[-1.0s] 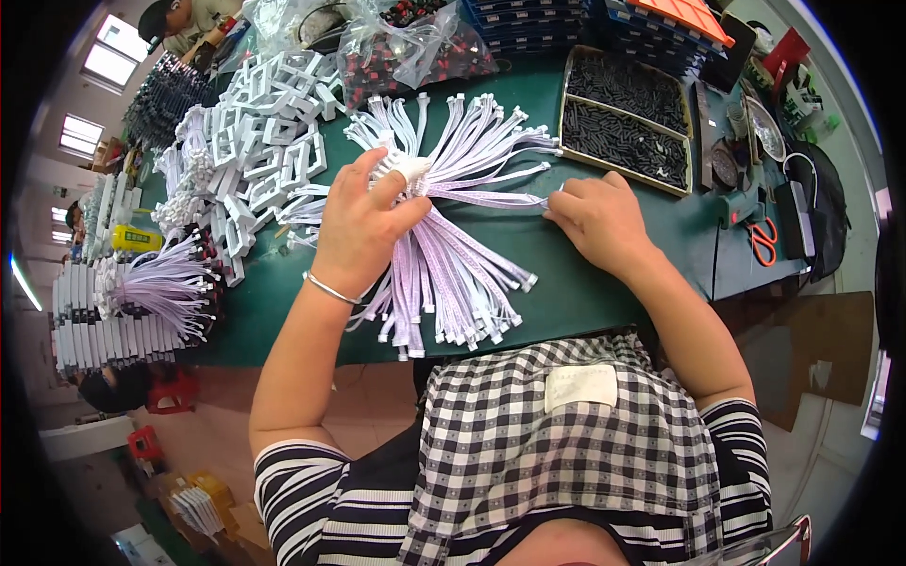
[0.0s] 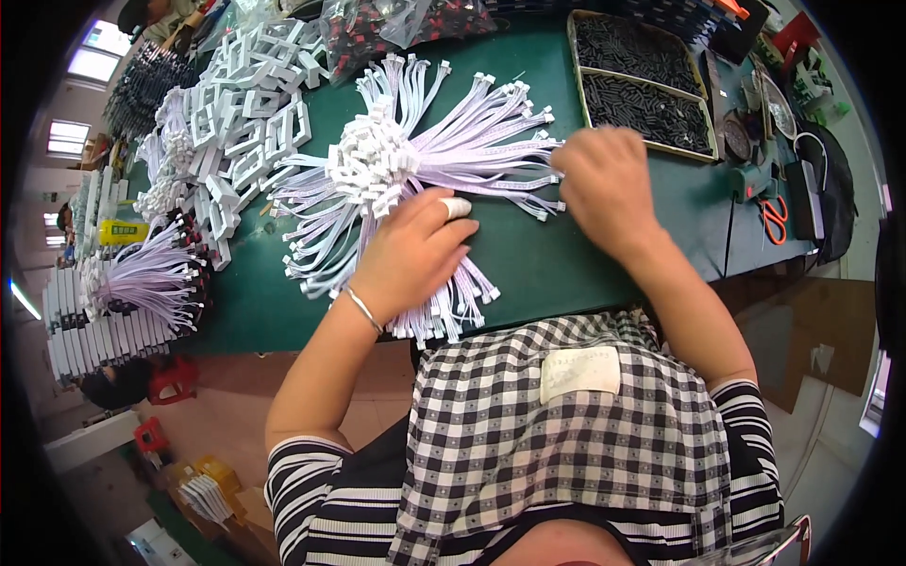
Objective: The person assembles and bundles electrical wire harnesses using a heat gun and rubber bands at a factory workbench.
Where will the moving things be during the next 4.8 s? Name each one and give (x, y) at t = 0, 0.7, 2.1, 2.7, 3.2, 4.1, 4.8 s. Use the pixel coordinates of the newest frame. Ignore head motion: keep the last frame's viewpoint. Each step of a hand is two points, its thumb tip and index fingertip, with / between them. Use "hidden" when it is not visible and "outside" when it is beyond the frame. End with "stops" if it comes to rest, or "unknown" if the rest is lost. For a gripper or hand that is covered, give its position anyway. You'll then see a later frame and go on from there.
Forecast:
fanned bundle of white and lilac wire harnesses: (396, 181) (394, 178) (404, 163) (413, 158) (413, 155) (415, 145) (420, 149)
left hand: (459, 252)/(471, 227) (459, 231)/(485, 204) (391, 270)/(404, 256) (390, 243)/(388, 227) (406, 222)/(382, 186) (408, 204)/(410, 205) (417, 200)/(418, 179)
right hand: (567, 181)/(559, 172) (518, 211)/(541, 206) (506, 322)/(498, 303) (454, 248)/(443, 231) (457, 261)/(437, 251) (459, 243)/(435, 224) (457, 219)/(429, 196)

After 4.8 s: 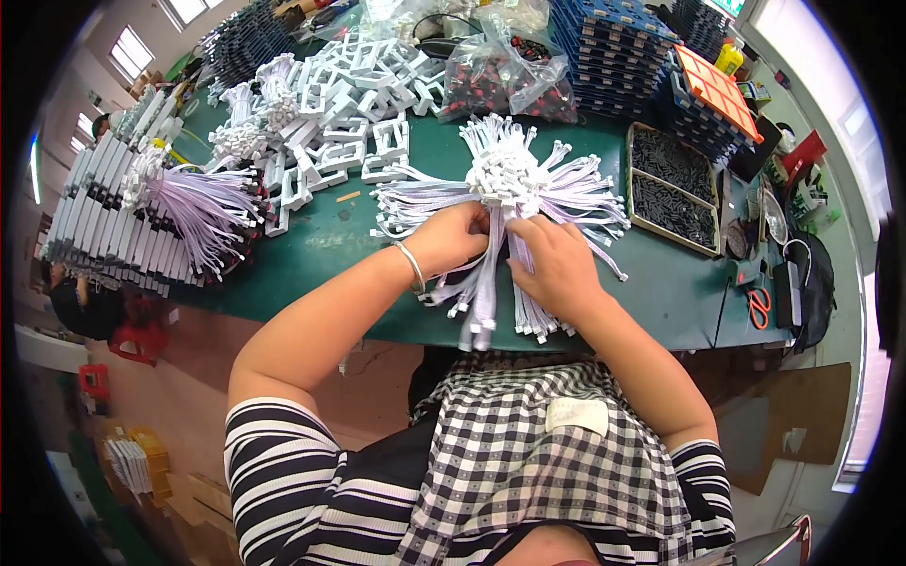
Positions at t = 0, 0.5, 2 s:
fanned bundle of white and lilac wire harnesses: (504, 195) (502, 203) (514, 210)
left hand: (485, 237)/(487, 222) (463, 235)/(466, 212) (477, 289)/(490, 256)
right hand: (521, 259)/(508, 233) (515, 249)/(489, 221) (562, 281)/(548, 228)

